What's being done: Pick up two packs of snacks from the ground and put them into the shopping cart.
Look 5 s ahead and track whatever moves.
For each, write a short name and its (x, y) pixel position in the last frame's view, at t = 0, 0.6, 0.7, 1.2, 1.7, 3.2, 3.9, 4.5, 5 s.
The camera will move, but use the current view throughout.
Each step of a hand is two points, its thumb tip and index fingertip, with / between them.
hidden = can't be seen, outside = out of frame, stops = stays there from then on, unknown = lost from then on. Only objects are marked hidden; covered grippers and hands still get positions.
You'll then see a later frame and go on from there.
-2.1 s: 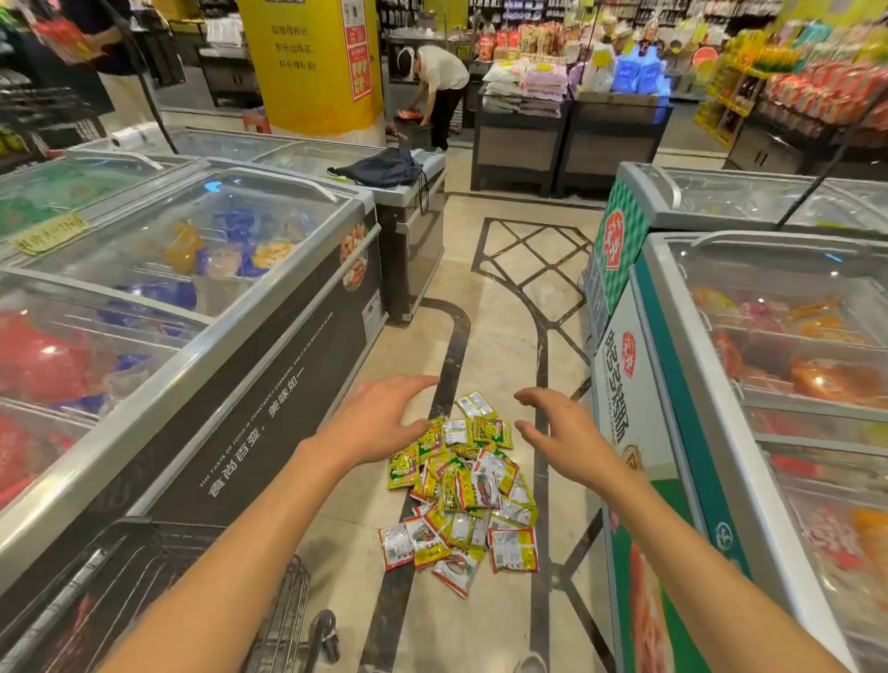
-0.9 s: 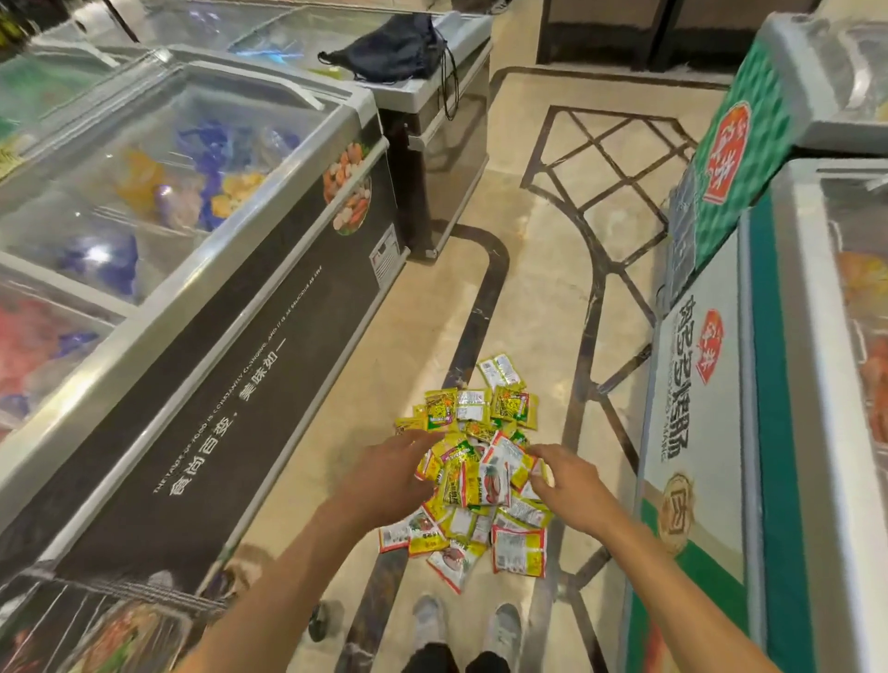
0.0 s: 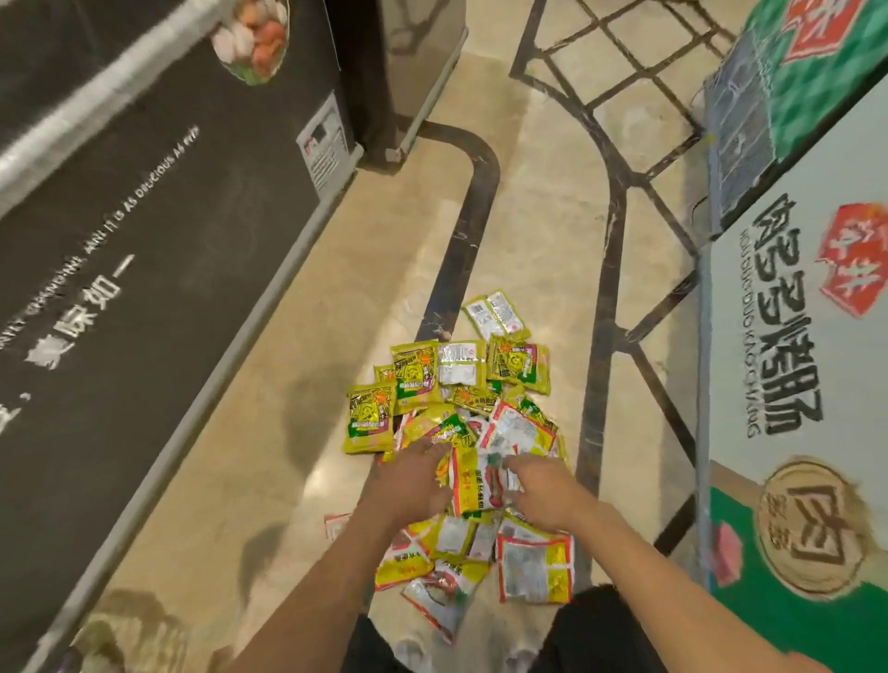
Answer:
yellow snack pack: (444, 465) (441, 467) (440, 469) (439, 436) (376, 303) hidden hidden outside outside
white, red and yellow snack pack: (479, 480) (470, 483) (473, 483) (485, 454) (542, 312) hidden hidden outside outside
left hand: (451, 492)/(449, 442) (452, 502)/(418, 450) (452, 503)/(423, 463) (442, 455)/(429, 432) (366, 327)/(356, 299) unknown
right hand: (510, 494)/(506, 474) (479, 494)/(472, 441) (478, 494)/(477, 447) (478, 465)/(497, 430) (530, 301)/(536, 295) unknown

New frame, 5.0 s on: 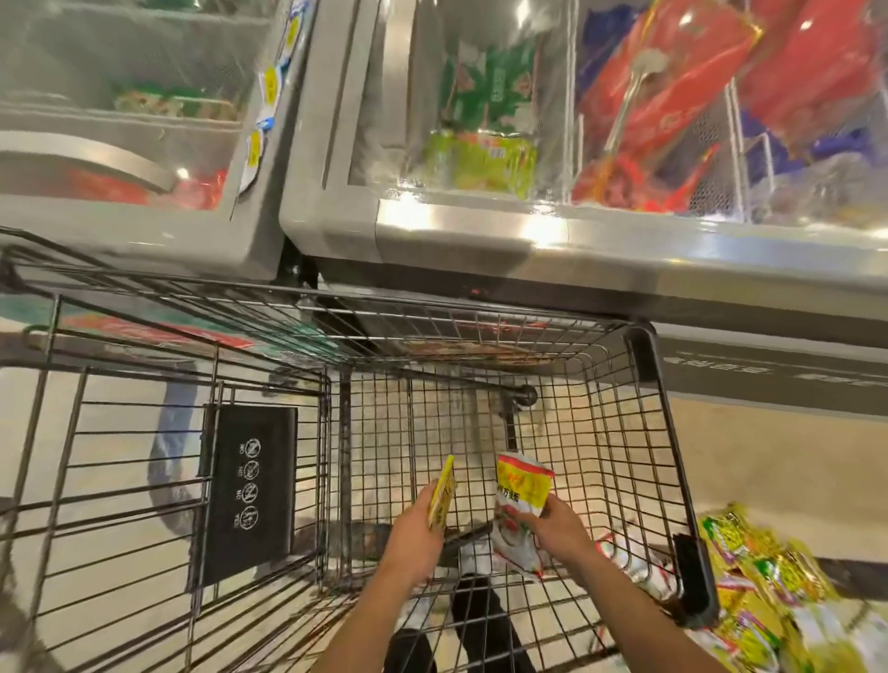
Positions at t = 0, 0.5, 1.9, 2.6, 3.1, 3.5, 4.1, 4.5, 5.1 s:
yellow snack pack: (441, 493) (488, 548) stops
white, red and yellow snack pack: (520, 513) (547, 503) stops
left hand: (433, 529)/(438, 478) (460, 518)/(458, 464) unknown
right hand: (509, 513)/(516, 505) (560, 525)/(563, 506) unknown

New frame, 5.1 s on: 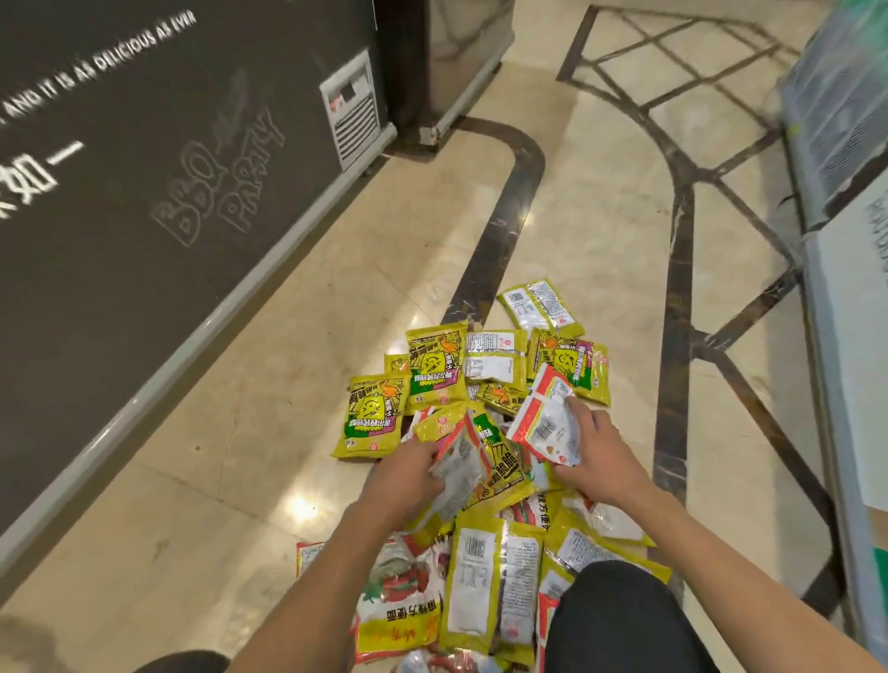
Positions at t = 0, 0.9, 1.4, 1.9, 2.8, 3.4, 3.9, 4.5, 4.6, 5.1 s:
white, red and yellow snack pack: (549, 416) hidden hidden hidden hidden hidden outside stops

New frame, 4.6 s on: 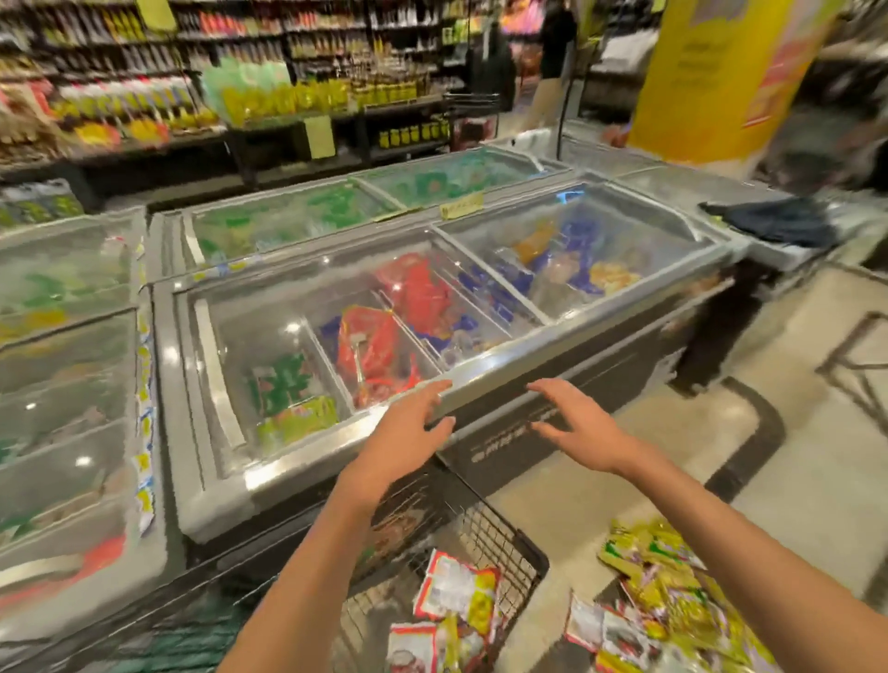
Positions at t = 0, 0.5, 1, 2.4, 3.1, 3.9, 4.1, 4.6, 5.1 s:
yellow snack pack: outside outside outside outside outside (784, 513) (837, 462) outside (811, 423)
yellow snack pack: hidden hidden outside outside outside (830, 572) outside outside outside
left hand: (455, 418)/(454, 381) (664, 445)/(675, 411) outside (689, 664)/(706, 647) (678, 663)/(695, 648) (775, 519)/(778, 502) (821, 468)/(825, 443) outside (757, 420)/(773, 380)
right hand: (534, 425)/(527, 385) (806, 491)/(802, 450) outside outside outside (844, 580)/(844, 578) outside outside outside

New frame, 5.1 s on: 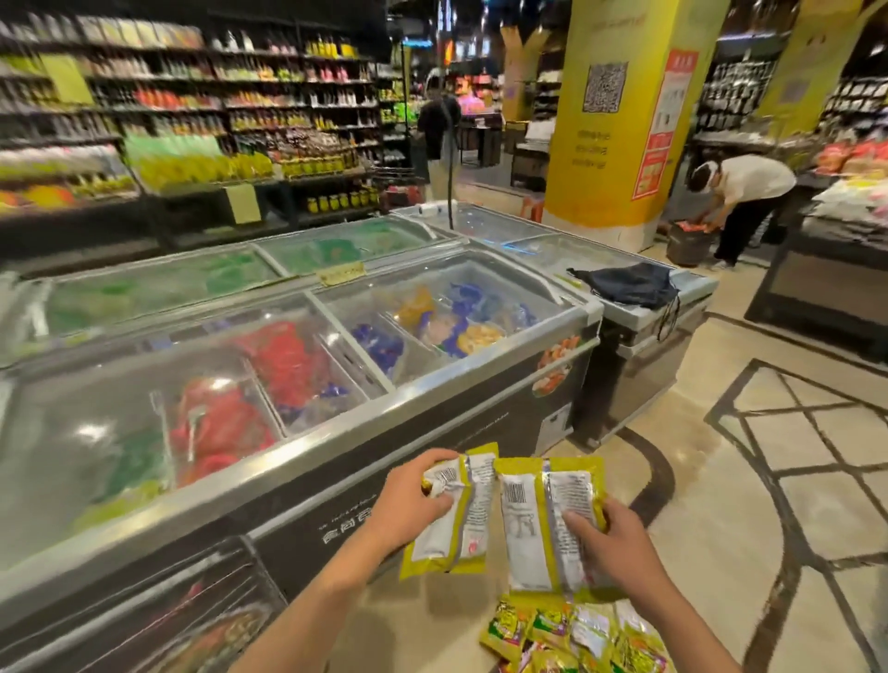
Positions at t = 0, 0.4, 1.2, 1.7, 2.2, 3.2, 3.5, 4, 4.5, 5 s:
yellow snack pack: (455, 511) (167, 579) outside outside outside hidden hidden hidden hidden hidden
yellow snack pack: (552, 525) (277, 553) outside outside outside hidden hidden hidden hidden hidden
left hand: (452, 503)/(468, 461) (181, 575)/(200, 530) outside outside (152, 622)/(157, 579) (300, 478)/(319, 448) (417, 531)/(436, 500) outside/(613, 667) outside/(640, 626) (563, 604)/(597, 552)
right hand: (572, 514)/(571, 508) (310, 541)/(304, 527) outside/(210, 672) outside (228, 583)/(218, 577) (398, 516)/(390, 496) (530, 586)/(522, 562) outside outside (679, 672)/(669, 663)

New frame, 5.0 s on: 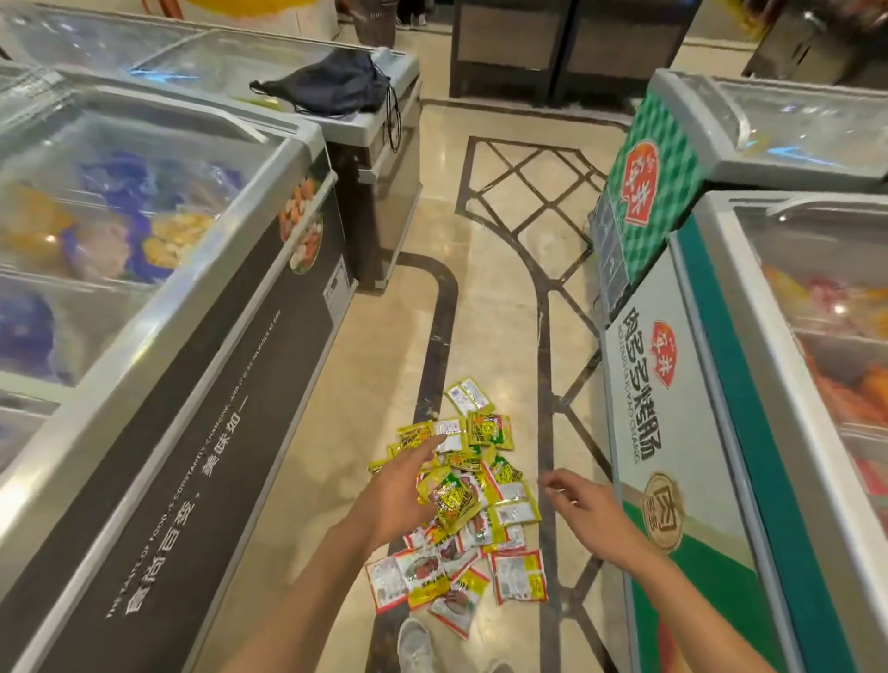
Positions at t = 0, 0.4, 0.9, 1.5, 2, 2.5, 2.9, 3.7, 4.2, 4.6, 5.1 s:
yellow snack pack: (450, 495) (450, 495) (450, 495) (449, 499) (447, 498) (439, 475) (426, 404) (369, 327) (164, 528) outside outside
white, red and yellow snack pack: (484, 486) (484, 486) (480, 483) (476, 480) (475, 487) (476, 465) (494, 391) (518, 310) (371, 394) outside outside
left hand: (436, 508)/(442, 434) (441, 490)/(443, 445) (450, 501)/(437, 483) (448, 501)/(426, 485) (450, 493)/(424, 486) (439, 472)/(434, 463) (423, 398)/(422, 385) (381, 344)/(355, 301) (178, 548)/(127, 528) outside outside
right hand: (549, 492)/(538, 487) (510, 468)/(504, 474) (469, 481)/(470, 481) (474, 487)/(494, 477) (469, 496)/(483, 496) (476, 470)/(485, 465) (498, 396)/(506, 388) (530, 311)/(542, 288) (392, 389)/(391, 367) (226, 652)/(213, 628) outside

